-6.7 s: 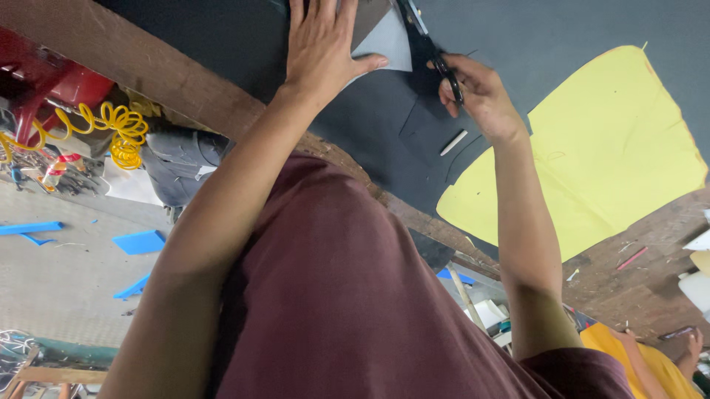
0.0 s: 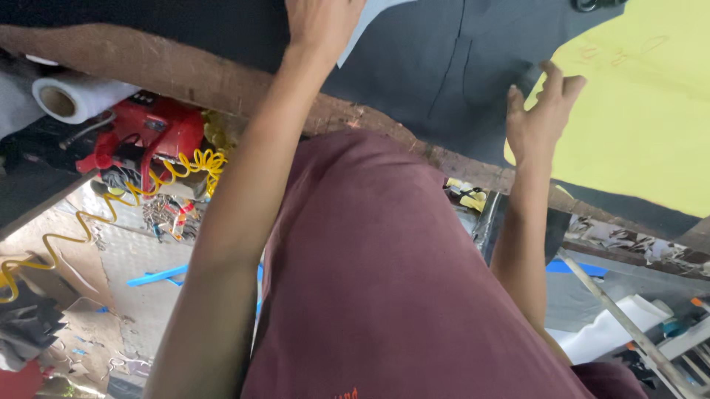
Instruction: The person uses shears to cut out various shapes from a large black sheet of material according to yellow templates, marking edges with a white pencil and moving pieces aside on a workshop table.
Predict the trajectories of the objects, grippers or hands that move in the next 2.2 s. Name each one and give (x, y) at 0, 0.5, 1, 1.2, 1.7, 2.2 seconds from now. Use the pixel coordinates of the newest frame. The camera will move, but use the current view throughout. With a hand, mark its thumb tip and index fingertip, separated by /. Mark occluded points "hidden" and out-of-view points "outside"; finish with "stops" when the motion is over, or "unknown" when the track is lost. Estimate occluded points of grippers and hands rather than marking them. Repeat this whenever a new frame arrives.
white pencil: hidden (522, 63) (473, 63) (454, 64) (406, 86) (390, 86)
black cut piece with grey backing: hidden hidden (381, 35) (381, 39) (371, 50) (371, 50)
right hand: (514, 97)/(543, 67) (519, 70)/(521, 50) (413, 18)/outside (441, 57)/(454, 25) (396, 42)/(410, 51) (388, 87)/(383, 84)

